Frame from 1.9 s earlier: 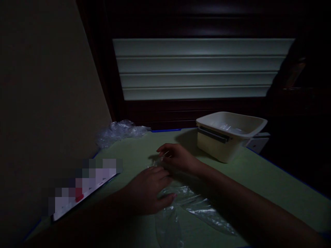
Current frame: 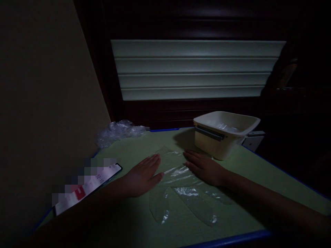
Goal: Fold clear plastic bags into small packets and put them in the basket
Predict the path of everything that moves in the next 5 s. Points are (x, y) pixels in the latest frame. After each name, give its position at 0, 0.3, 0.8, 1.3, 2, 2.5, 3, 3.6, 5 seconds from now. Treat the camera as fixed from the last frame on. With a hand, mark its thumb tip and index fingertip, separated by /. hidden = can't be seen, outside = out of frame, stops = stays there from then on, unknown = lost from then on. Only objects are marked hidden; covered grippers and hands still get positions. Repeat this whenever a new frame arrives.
clear plastic glove-shaped bag: (176, 180) (172, 172) (166, 180) (170, 170) (167, 171) (171, 169) (168, 172) (170, 169) (177, 157)
left hand: (162, 175)/(160, 161) (160, 172)/(155, 158) (156, 165)/(154, 156) (156, 166)/(154, 156) (156, 166)/(154, 156) (157, 168)/(156, 156) (156, 166)/(154, 156) (155, 158)/(156, 151) (153, 161)/(159, 157)
right hand: (186, 162)/(182, 154) (193, 156)/(188, 145) (159, 162)/(158, 154) (193, 165)/(193, 156) (172, 183)/(174, 164) (201, 166)/(198, 150) (165, 151)/(164, 146) (179, 151)/(178, 148) (169, 192)/(167, 188)

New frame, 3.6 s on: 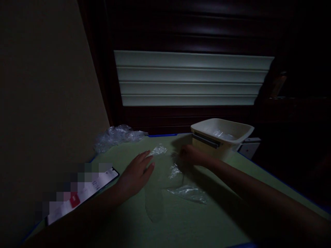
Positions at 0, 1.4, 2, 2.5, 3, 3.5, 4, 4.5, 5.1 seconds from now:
clear plastic glove-shaped bag: (168, 176) (175, 164) (184, 171) (183, 187) (182, 187) (182, 184) (183, 184) (183, 178) (182, 180)
left hand: (153, 164)/(154, 157) (151, 167)/(157, 164) (147, 168)/(154, 169) (154, 170)/(157, 166) (160, 176)/(159, 180) (160, 179)/(161, 179) (159, 178)/(162, 175) (159, 178)/(164, 172) (167, 196)/(170, 187)
right hand: (177, 157)/(177, 154) (166, 200)/(164, 195) (159, 187)/(158, 192) (170, 163)/(171, 162) (176, 155)/(175, 156) (165, 190)/(161, 171) (182, 185)/(177, 174) (188, 209)/(185, 217) (183, 195)/(187, 196)

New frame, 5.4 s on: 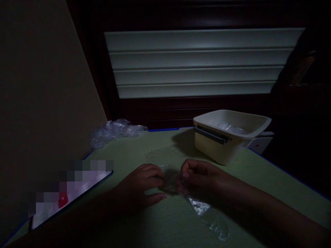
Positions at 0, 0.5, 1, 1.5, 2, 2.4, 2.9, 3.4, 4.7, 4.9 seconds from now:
left hand: (164, 195)/(168, 188) (163, 189)/(166, 191) (163, 192)/(165, 193) (164, 192)/(165, 193) (164, 192)/(167, 192) (163, 186)/(165, 190) (161, 188)/(161, 192) (166, 200)/(166, 200) (166, 202)/(170, 198) (167, 203)/(170, 200)
right hand: (181, 174)/(186, 179) (186, 178)/(178, 169) (192, 243)/(179, 204) (183, 233)/(180, 204) (177, 190)/(183, 199) (177, 176)/(188, 190) (180, 180)/(184, 186) (186, 186)/(175, 190) (187, 200)/(179, 201) (186, 197)/(183, 202)

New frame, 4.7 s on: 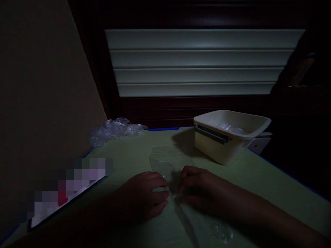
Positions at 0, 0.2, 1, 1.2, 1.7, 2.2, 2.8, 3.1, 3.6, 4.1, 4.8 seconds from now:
left hand: (166, 200)/(170, 197) (167, 202)/(170, 199) (167, 204)/(170, 201) (167, 203)/(170, 200) (167, 204)/(172, 197) (164, 192)/(167, 187) (167, 200)/(167, 203) (168, 206)/(167, 204) (166, 213)/(173, 202) (167, 204)/(167, 205) (169, 206)/(161, 205)
right hand: (187, 199)/(179, 200) (186, 196)/(183, 201) (177, 183)/(179, 170) (177, 182)/(179, 170) (177, 184)/(179, 177) (187, 171)/(188, 178) (188, 205)/(185, 207) (187, 226)/(184, 228) (187, 204)/(185, 208) (183, 224)/(176, 209) (179, 196)/(182, 205)

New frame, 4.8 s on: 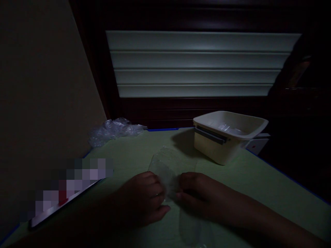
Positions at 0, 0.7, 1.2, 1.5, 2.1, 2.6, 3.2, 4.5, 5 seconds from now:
left hand: (169, 205)/(161, 204) (167, 208)/(159, 206) (167, 209)/(160, 207) (168, 212)/(161, 207) (168, 211)/(167, 204) (170, 212)/(172, 201) (170, 208)/(166, 204) (166, 205)/(163, 206) (167, 209)/(160, 210)
right hand: (178, 195)/(182, 205) (179, 189)/(183, 185) (184, 196)/(183, 194) (184, 207)/(194, 215) (182, 196)/(175, 177) (183, 185)/(178, 189) (186, 201)/(182, 198) (181, 214)/(177, 206) (176, 196)/(178, 197)

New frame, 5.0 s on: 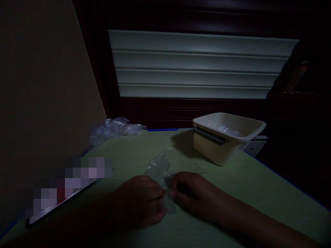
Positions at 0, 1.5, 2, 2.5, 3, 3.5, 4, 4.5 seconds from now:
clear plastic glove-shaped bag: (169, 178) (169, 176) (169, 185) (172, 191) (174, 196) (176, 201) (173, 201) (171, 201)
left hand: (166, 208)/(159, 208) (165, 208)/(164, 206) (156, 173)/(159, 177) (160, 183)/(158, 185) (157, 179)/(161, 176) (160, 185)/(159, 183) (147, 168)/(149, 166) (150, 161)/(150, 164)
right hand: (175, 196)/(176, 197) (180, 175)/(180, 179) unknown

